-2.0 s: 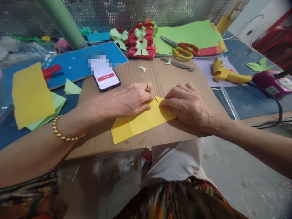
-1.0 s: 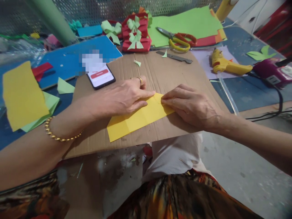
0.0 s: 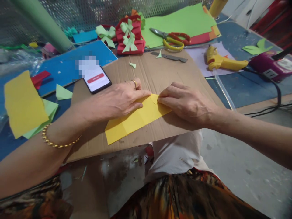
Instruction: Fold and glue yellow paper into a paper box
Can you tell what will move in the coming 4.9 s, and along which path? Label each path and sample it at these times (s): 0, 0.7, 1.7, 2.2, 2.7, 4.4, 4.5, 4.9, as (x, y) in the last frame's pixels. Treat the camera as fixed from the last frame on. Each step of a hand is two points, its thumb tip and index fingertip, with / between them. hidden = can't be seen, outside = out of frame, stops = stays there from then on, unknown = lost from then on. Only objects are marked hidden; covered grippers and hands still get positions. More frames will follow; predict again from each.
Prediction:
creased yellow paper sheet: (137, 116) (139, 118) (140, 117) (134, 115) (146, 122) (173, 133) (174, 136) (176, 140)
left hand: (141, 100)/(149, 98) (145, 101)/(148, 97) (144, 101)/(144, 100) (148, 95)/(144, 96) (153, 100)/(149, 100) (166, 110)/(162, 117) (169, 112)/(164, 118) (169, 118)/(165, 117)
right hand: (164, 106)/(161, 109) (162, 96)/(156, 102) (172, 101)/(163, 103) (163, 108)/(161, 107) (165, 94)/(158, 95) (185, 108)/(185, 115) (183, 108)/(183, 115) (184, 113)/(187, 121)

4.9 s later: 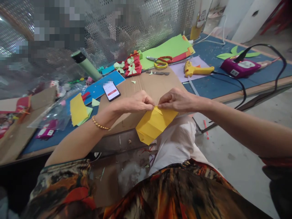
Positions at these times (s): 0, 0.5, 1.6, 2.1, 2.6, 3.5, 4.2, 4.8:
creased yellow paper sheet: (154, 123) (149, 123) (162, 122) (157, 125) (154, 122) (153, 99) (150, 97) (152, 103)
left hand: (148, 109)/(142, 107) (143, 109)/(138, 113) (142, 111)/(145, 116) (154, 109)/(144, 112) unknown
right hand: (159, 107)/(164, 112) (165, 96)/(166, 101) (162, 103)/(164, 107) (160, 106)/(162, 108) (158, 99)/(160, 102) (149, 73)/(156, 81) (155, 96)/(163, 95) (162, 106)/(160, 108)

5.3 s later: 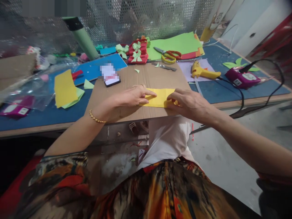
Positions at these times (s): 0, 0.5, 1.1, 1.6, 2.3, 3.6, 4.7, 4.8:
creased yellow paper sheet: (158, 98) (158, 99) (154, 99) (154, 99) (160, 97) (151, 102) (155, 110) (156, 110)
left hand: (146, 101)/(155, 98) (146, 107)/(152, 99) (142, 125)/(151, 106) (143, 122)/(151, 106) (150, 98)/(151, 92) (156, 128)/(150, 120) (157, 104)/(156, 97) (156, 104)/(157, 97)
right hand: (168, 104)/(170, 105) (166, 111)/(165, 114) (167, 118)/(165, 114) (162, 90)/(164, 92) (158, 98)/(174, 90) (152, 83)/(161, 83) (167, 83)/(170, 84) (164, 85)/(170, 83)

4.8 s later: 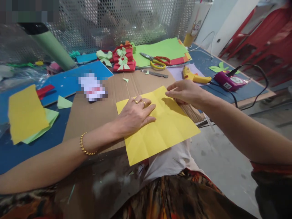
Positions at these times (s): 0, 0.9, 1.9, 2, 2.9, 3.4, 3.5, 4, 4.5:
left hand: (154, 117)/(153, 109) (142, 103)/(147, 105) (149, 110)/(152, 106) (147, 109)/(151, 105) (143, 102)/(145, 85) (149, 109)/(148, 105) (153, 112)/(149, 105) (156, 116)/(149, 104) (155, 114)/(156, 105)
right hand: (159, 96)/(166, 93) (162, 108)/(166, 95) (151, 96)/(157, 99) (150, 96)/(157, 100) (156, 85)/(169, 99) (168, 118)/(181, 113) (169, 119)/(180, 113) (166, 120)/(168, 106) (165, 116)/(173, 111)

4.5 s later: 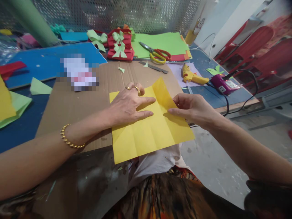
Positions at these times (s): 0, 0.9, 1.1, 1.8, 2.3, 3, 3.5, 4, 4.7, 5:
creased yellow paper sheet: (149, 120) (141, 121) (141, 121) (140, 121) (140, 120) (139, 123) (146, 119) (147, 116) (139, 120) (139, 120)
left hand: (151, 111)/(153, 101) (144, 104)/(146, 103) (144, 95)/(140, 102) (143, 94)/(137, 100) (138, 92)/(146, 81) (137, 91)/(145, 94) (135, 93)/(143, 98) (132, 94)/(141, 98) (129, 92)/(136, 85) (129, 93)/(137, 88)
right hand: (163, 113)/(170, 109) (156, 105)/(161, 118) (155, 107)/(161, 118) (156, 107)/(152, 110) (153, 108)/(153, 114) (143, 111)/(152, 106) (154, 98)/(156, 105) (153, 98)/(151, 101) (142, 100)/(152, 105) (143, 106)/(152, 105)

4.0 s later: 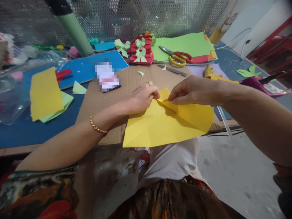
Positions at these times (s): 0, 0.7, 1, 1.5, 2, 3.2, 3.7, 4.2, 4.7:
creased yellow paper sheet: (162, 119) (155, 122) (155, 123) (158, 123) (162, 121) (165, 116) (166, 116) (164, 118) (155, 124)
left hand: (150, 97)/(157, 100) (146, 94)/(153, 88) (147, 96)/(154, 91) (149, 97)/(157, 94) (149, 98)/(161, 100) (153, 98)/(161, 100) (153, 98)/(164, 93) (159, 100)/(159, 102) (155, 103)/(159, 103)
right hand: (171, 102)/(168, 104) (159, 103)/(168, 109) (159, 109)/(169, 108) (171, 105)/(175, 108) (163, 103)/(169, 107) unknown

